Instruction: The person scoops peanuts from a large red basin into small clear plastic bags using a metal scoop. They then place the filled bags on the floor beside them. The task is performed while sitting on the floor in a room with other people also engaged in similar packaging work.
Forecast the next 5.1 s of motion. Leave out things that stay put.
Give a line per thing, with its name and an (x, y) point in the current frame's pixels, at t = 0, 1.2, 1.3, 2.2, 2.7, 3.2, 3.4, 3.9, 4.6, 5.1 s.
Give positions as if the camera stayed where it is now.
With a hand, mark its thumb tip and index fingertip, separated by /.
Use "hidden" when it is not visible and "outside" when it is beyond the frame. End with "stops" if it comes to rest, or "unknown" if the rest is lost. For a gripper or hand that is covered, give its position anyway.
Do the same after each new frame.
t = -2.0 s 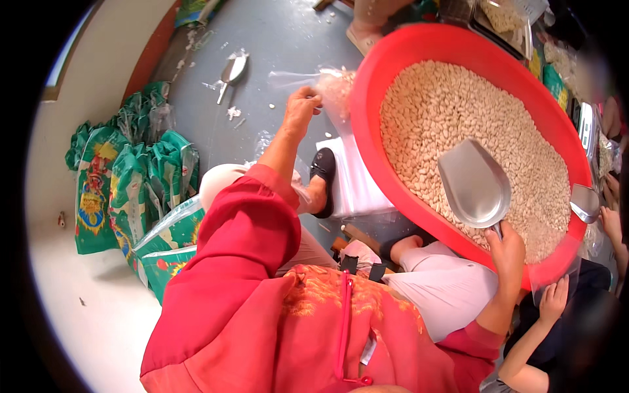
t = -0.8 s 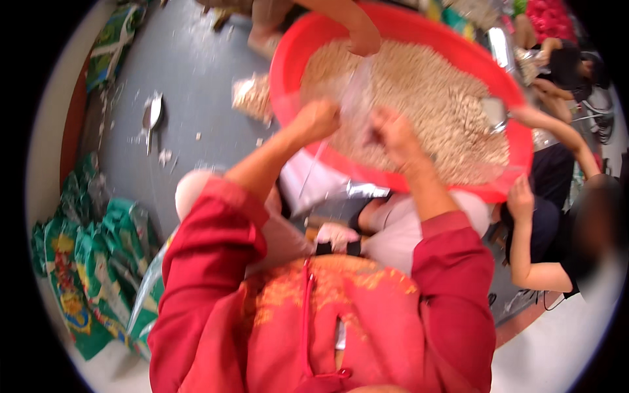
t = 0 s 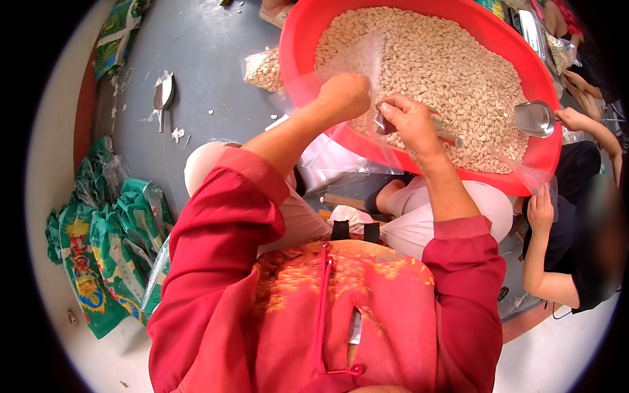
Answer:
metal scoop: (418, 125) (418, 125) (418, 125) (418, 125) (436, 132) (469, 132) (490, 141) (448, 79) (476, 107) (485, 124)
small clear plastic bag: (354, 93) (346, 92) (349, 93) (370, 88) (362, 81) (357, 88) (357, 84) (362, 78) (402, 80) (400, 100)
left hand: (359, 95)/(357, 93) (377, 74)/(376, 93) (378, 77)/(374, 97) (359, 104)/(380, 96) (314, 58)/(331, 36) (333, 76)/(345, 60) (344, 77)/(352, 60) (353, 77)/(358, 52) (447, 107)/(454, 81) (382, 97)/(382, 71)
right hand: (383, 103)/(377, 106) (371, 93)/(363, 98) (375, 93)/(368, 99) (396, 94)/(396, 92) (431, 131)/(437, 129) (487, 164)/(492, 161) (497, 171)/(503, 168) (439, 103)/(442, 109) (457, 139)/(461, 138) (501, 165)/(505, 164)

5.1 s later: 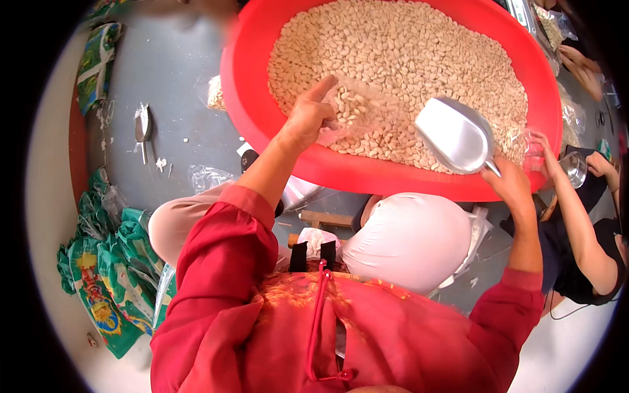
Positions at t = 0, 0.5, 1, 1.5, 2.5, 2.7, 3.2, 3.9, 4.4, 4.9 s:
metal scoop: (455, 135) (401, 68) (417, 57) (385, 112) (428, 63) (421, 73) (428, 84) (399, 112) (412, 126) (395, 130)
small clear plastic bag: (356, 111) (364, 103) (363, 101) (340, 121) (159, 82) (169, 90) (193, 115) stops
small clear plastic bag: hidden hidden hidden hidden hidden hidden hidden (237, 125) (223, 100) (267, 79)
left hand: (334, 112)/(334, 80) (334, 123)/(351, 97) (344, 109)/(343, 78) (347, 113)/(343, 75) (124, 67)/(126, 34) (147, 86)/(144, 67) (273, 115)/(274, 113) (251, 124)/(253, 127) (190, 78)/(191, 85) (280, 93)/(277, 92)
right hand: (486, 173)/(493, 170) (406, 93)/(411, 100) (434, 98)/(436, 103) (439, 133)/(444, 128) (468, 134)/(474, 136) (463, 139)/(470, 136) (462, 140)/(468, 139) (451, 157)/(459, 148) (434, 141)/(440, 136) (392, 142)/(396, 138)

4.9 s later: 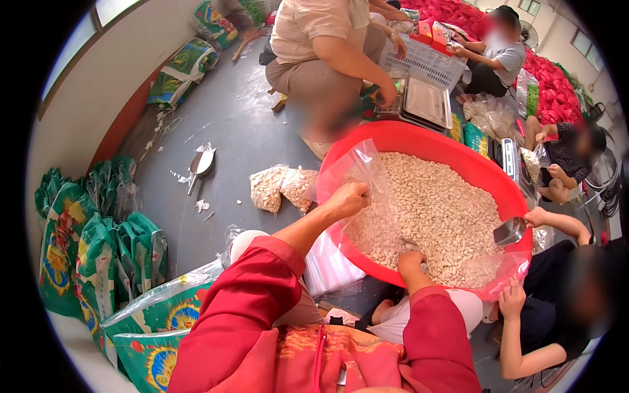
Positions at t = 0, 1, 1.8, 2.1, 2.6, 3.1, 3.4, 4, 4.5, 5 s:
metal scoop: (411, 251) (414, 260) (414, 260) (414, 260) (414, 260) (414, 260) (414, 260) (437, 246) (441, 254) (421, 238)
small clear plastic bag: (362, 192) (380, 207) (381, 208) (378, 205) (374, 213) (376, 213) (367, 214) (357, 215) (363, 205) (374, 211)
left hand: (367, 203)/(363, 202) (392, 212)/(395, 213) (375, 203)/(372, 208) (391, 216)/(388, 197) (378, 209)/(381, 203) (340, 191)/(352, 191) (344, 183)/(349, 180) (352, 197)/(369, 185) (365, 200)/(374, 180) (359, 214)/(367, 188)
right hand: (405, 260)/(407, 259) (393, 207)/(389, 212) (410, 199)/(406, 204) (393, 206)/(388, 211) (393, 208)/(388, 214) (420, 204)/(417, 210) (410, 240)/(412, 244) (459, 260)/(464, 257) (456, 278)/(460, 278) (425, 263)/(428, 262)

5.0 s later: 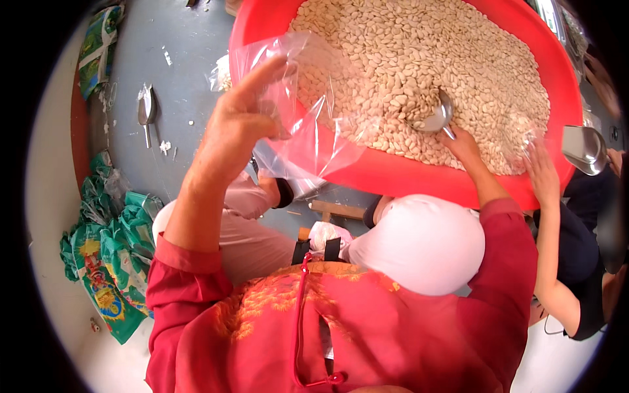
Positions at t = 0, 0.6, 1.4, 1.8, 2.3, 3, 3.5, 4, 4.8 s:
metal scoop: (430, 110) (449, 113) (454, 141) (453, 102) (430, 58) (400, 181) (450, 136) (422, 85) (428, 90)
small clear plastic bag: (307, 103) (313, 72) (373, 107) (380, 107) (379, 104) (371, 123) (325, 108) (184, 102) hidden
left hand: (273, 124)/(284, 61) (343, 82)/(349, 44) (355, 108)/(358, 72) (359, 117)/(359, 85) (353, 116)/(356, 79) (358, 118)/(355, 76) (282, 83)/(285, 23) (151, 95)/(144, 65) (316, 132)/(313, 128)
right hand: (442, 138)/(447, 135) (458, 150)/(463, 148) (479, 139)/(482, 134) (465, 134)/(468, 130) (443, 104)/(444, 106) (479, 139)/(478, 134) (499, 156)/(504, 159) (493, 164)/(497, 164) (470, 173)/(481, 158)

